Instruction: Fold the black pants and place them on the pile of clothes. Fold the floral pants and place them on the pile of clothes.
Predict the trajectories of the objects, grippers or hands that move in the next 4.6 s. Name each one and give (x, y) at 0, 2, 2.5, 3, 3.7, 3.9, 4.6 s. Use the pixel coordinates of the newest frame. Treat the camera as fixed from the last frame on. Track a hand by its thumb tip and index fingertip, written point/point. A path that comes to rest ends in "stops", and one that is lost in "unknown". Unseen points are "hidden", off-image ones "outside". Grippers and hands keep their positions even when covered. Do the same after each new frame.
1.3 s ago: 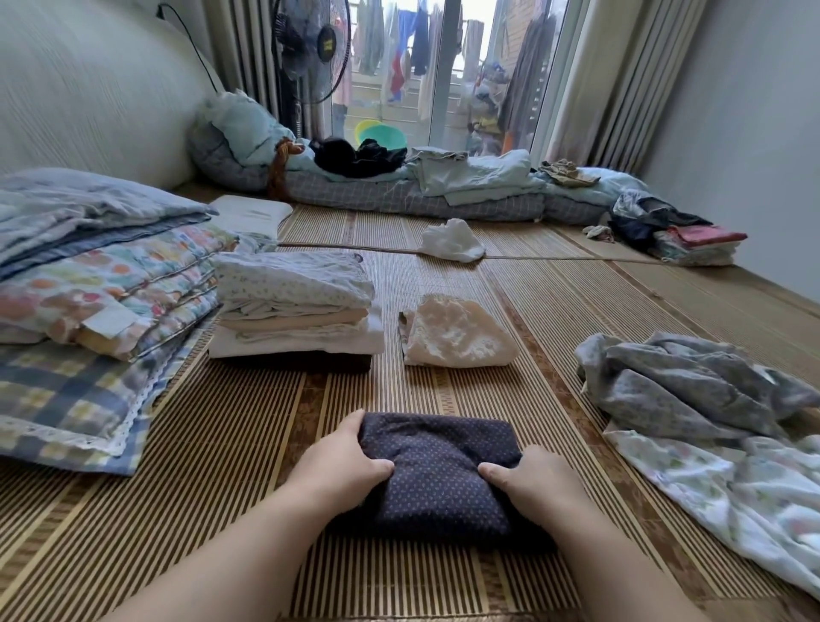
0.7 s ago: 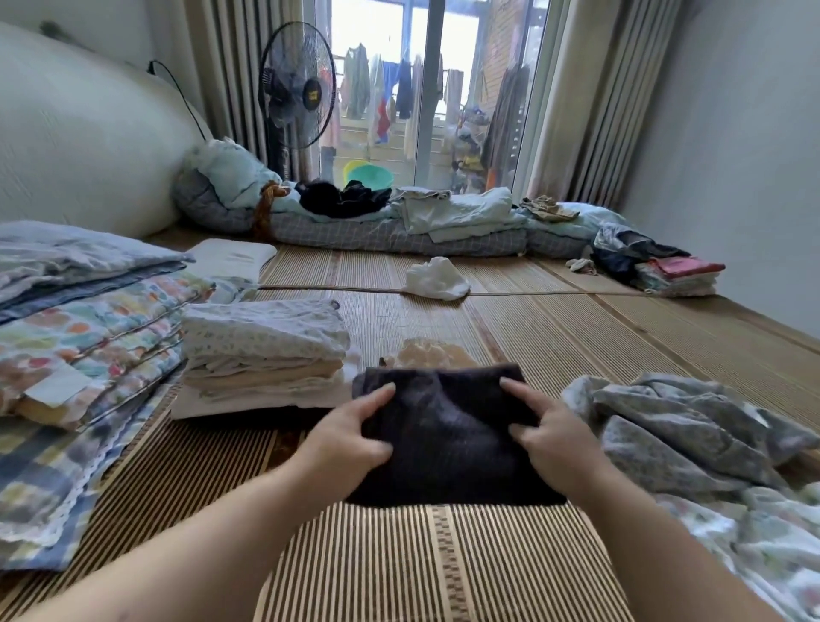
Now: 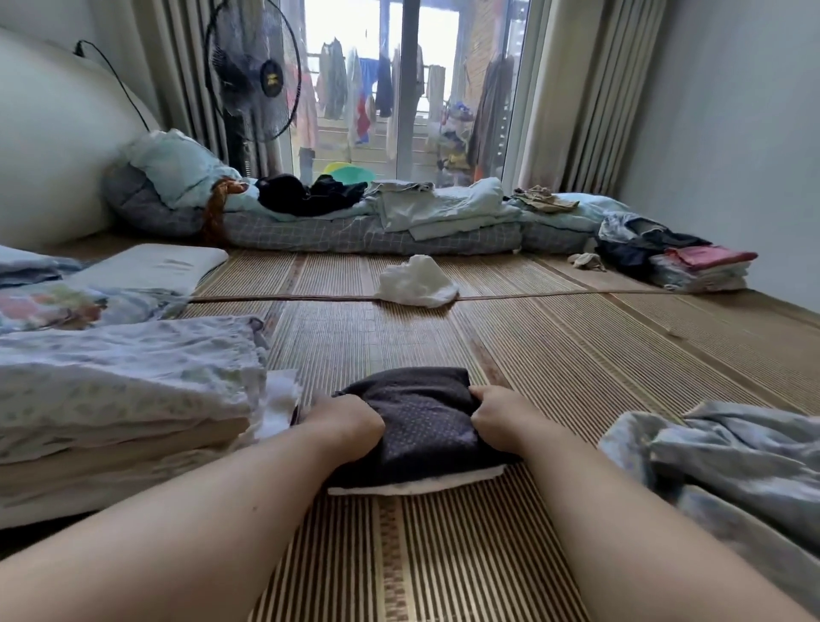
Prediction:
grey floral pants: (724, 475) (627, 593) outside (433, 587) outside outside outside
left hand: (357, 417)/(355, 420) (719, 583)/outside outside outside unknown
right hand: (482, 414)/(458, 398) outside outside outside outside outside unknown

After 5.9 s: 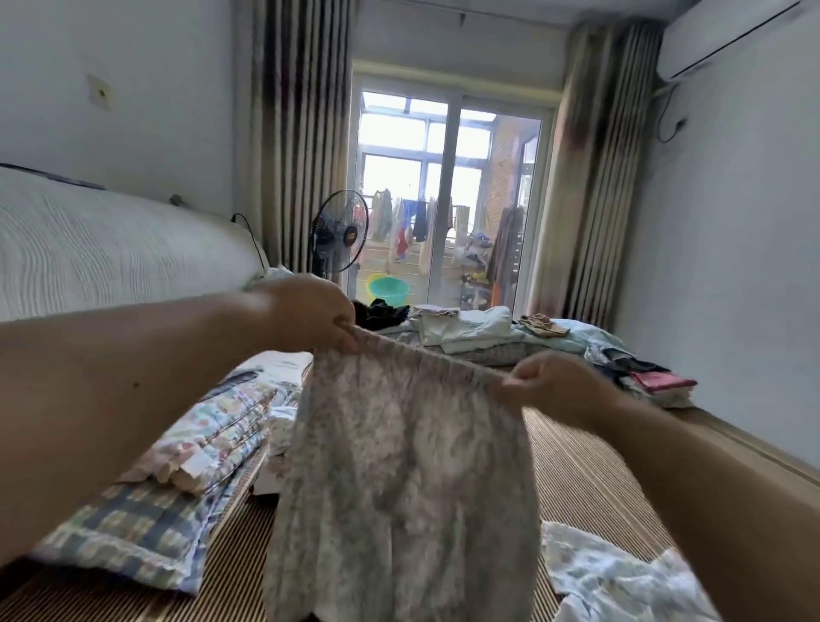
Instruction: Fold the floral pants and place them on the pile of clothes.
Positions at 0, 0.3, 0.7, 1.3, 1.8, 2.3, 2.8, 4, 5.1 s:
grey floral pants: (407, 494) (438, 396) (410, 377) (452, 393) (451, 388) (463, 411) (458, 482) (483, 418) outside
left hand: (361, 343)/(336, 337) (368, 223)/(325, 228) (367, 167)/(366, 157) (415, 235)/(425, 230) (453, 251)/(476, 231) (450, 339)/(452, 332) (440, 333)/(441, 323) (463, 300)/(464, 296) outside
right hand: (490, 382)/(511, 404) (508, 202)/(532, 225) (534, 198)/(546, 186) (499, 238)/(474, 199) (483, 261)/(486, 253) (489, 275)/(486, 249) (511, 267)/(500, 305) (533, 273)/(514, 266) outside

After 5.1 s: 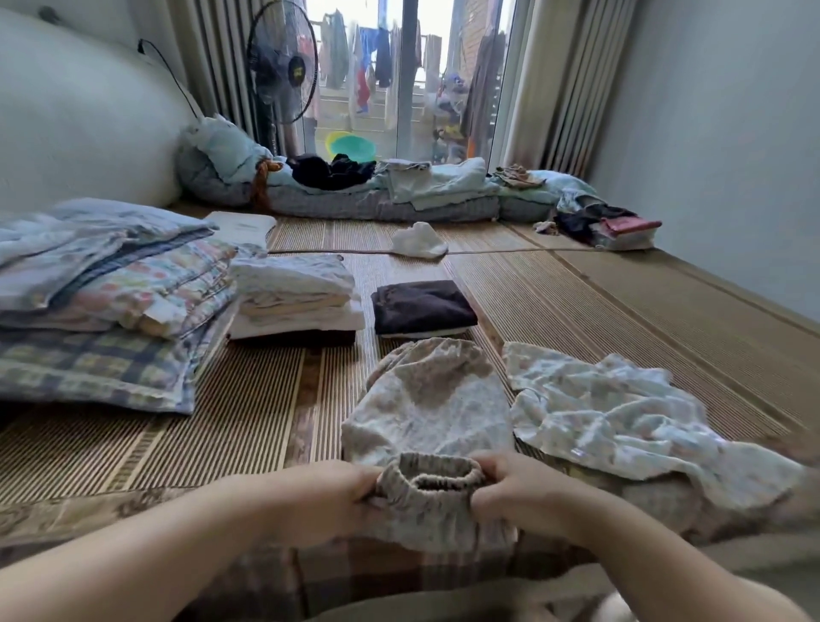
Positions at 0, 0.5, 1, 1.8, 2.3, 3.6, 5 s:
grey floral pants: (429, 436) (430, 413) (431, 420) (429, 415) (428, 408) (423, 405) (421, 400)
left hand: (398, 501)/(404, 495) (417, 442)/(418, 394) (360, 469)/(395, 445) (360, 454)/(379, 464) (353, 449)/(366, 461) (394, 355)/(387, 370) (368, 431)/(374, 390)
right hand: (475, 511)/(459, 501) (447, 422)/(446, 387) (486, 506)/(454, 450) (501, 463)/(502, 476) (502, 463)/(487, 437) (455, 363)/(494, 343) (479, 408)/(498, 419)

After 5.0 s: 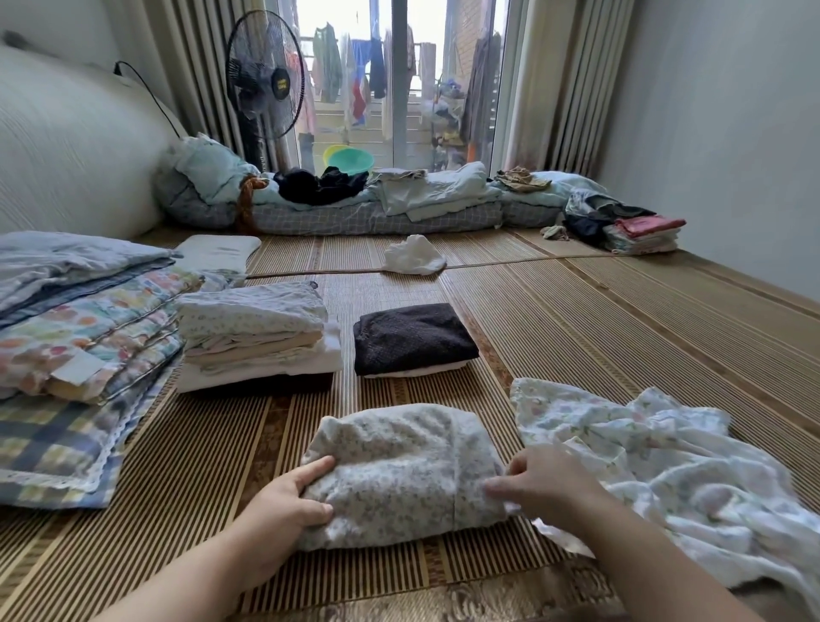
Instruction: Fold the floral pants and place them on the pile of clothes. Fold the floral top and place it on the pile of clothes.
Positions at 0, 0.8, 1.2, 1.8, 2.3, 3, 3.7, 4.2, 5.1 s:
grey floral pants: (404, 475) (385, 478) (378, 466) (397, 480) (390, 481) (421, 307) (420, 336) (408, 317) (408, 317)
white floral top: (673, 481) (673, 481) (673, 481) (673, 481) (673, 481) (673, 481) (673, 481) (673, 481) (580, 419)
left hand: (334, 520)/(345, 460) (327, 529)/(336, 456) (312, 488)/(324, 443) (320, 517)/(328, 435) (337, 488)/(330, 411) (376, 324)/(368, 286) (407, 305)/(385, 291) (584, 481)/(580, 416) (541, 370)/(541, 384)
right hand: (481, 486)/(507, 503) (418, 510)/(407, 471) (437, 533)/(441, 499) (484, 457)/(479, 439) (423, 456)/(470, 387) (455, 297)/(439, 264) (432, 292)/(453, 284) (575, 441)/(586, 401) (692, 405)/(701, 429)

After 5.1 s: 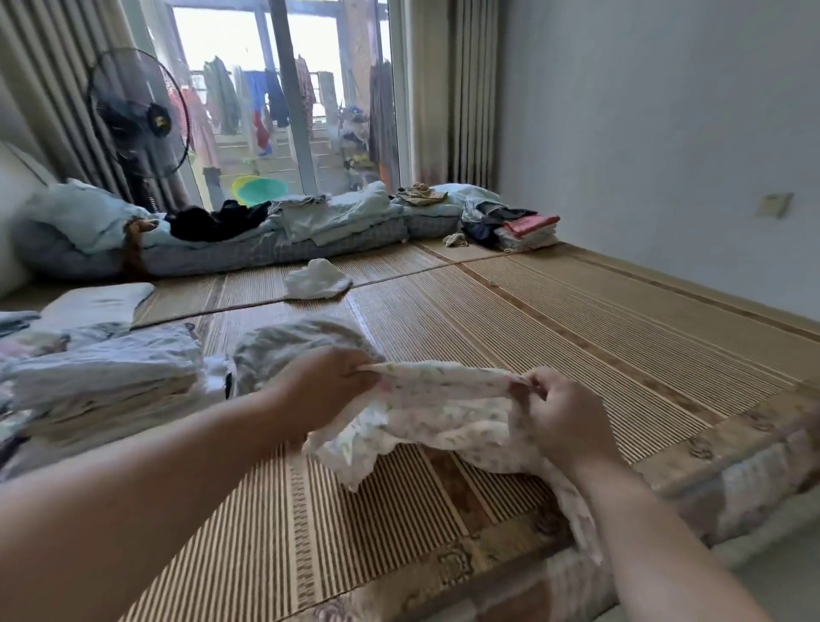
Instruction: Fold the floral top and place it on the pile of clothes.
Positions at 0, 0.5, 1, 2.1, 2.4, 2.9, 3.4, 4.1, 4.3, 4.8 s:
white floral top: (448, 413) (284, 445) (219, 446) (279, 489) (145, 559) (210, 553) (174, 441) (266, 466) (339, 458) (487, 442)
left hand: (381, 375)/(378, 389) (44, 270)/(40, 287) outside outside (72, 358)/(24, 362) outside outside outside outside/(18, 225) (363, 286)/(337, 308)
right hand: (513, 382)/(521, 402) (362, 351)/(371, 358) (320, 249)/(284, 236) (366, 302)/(314, 331) (71, 517)/(62, 501) (249, 394)/(253, 387) (247, 112)/(210, 106) (324, 132)/(330, 148) (396, 72)/(421, 115) (505, 244)/(515, 248)

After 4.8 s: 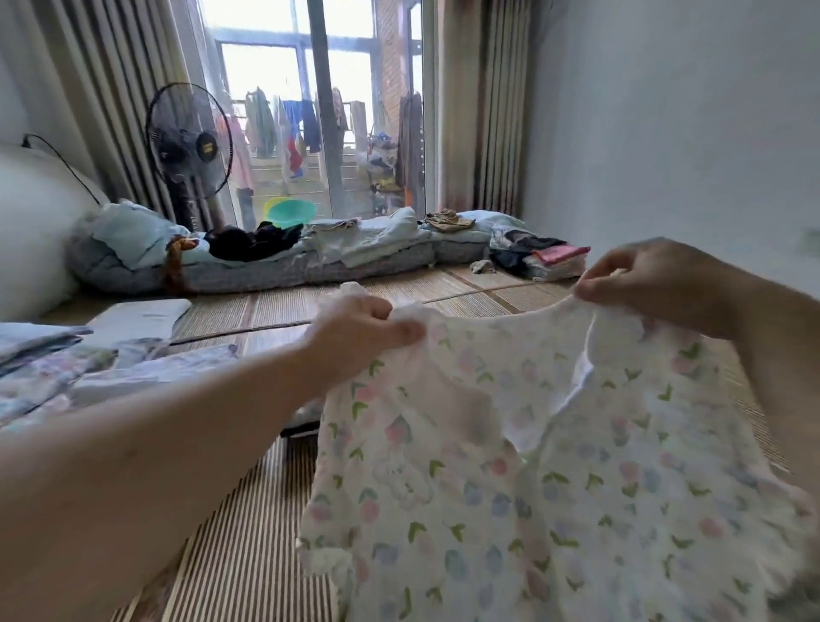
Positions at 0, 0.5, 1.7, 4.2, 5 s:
white floral top: (538, 487) (502, 480) (515, 499) (528, 521) (498, 522)
left hand: (428, 327)/(397, 346) (456, 395)/(447, 409) (499, 417)/(505, 397) (326, 489)/(303, 476) (329, 483)/(303, 449)
right hand: (567, 291)/(577, 294) (530, 386)/(548, 386) (520, 407)/(515, 400) (737, 418)/(741, 424) (510, 446)/(510, 438)

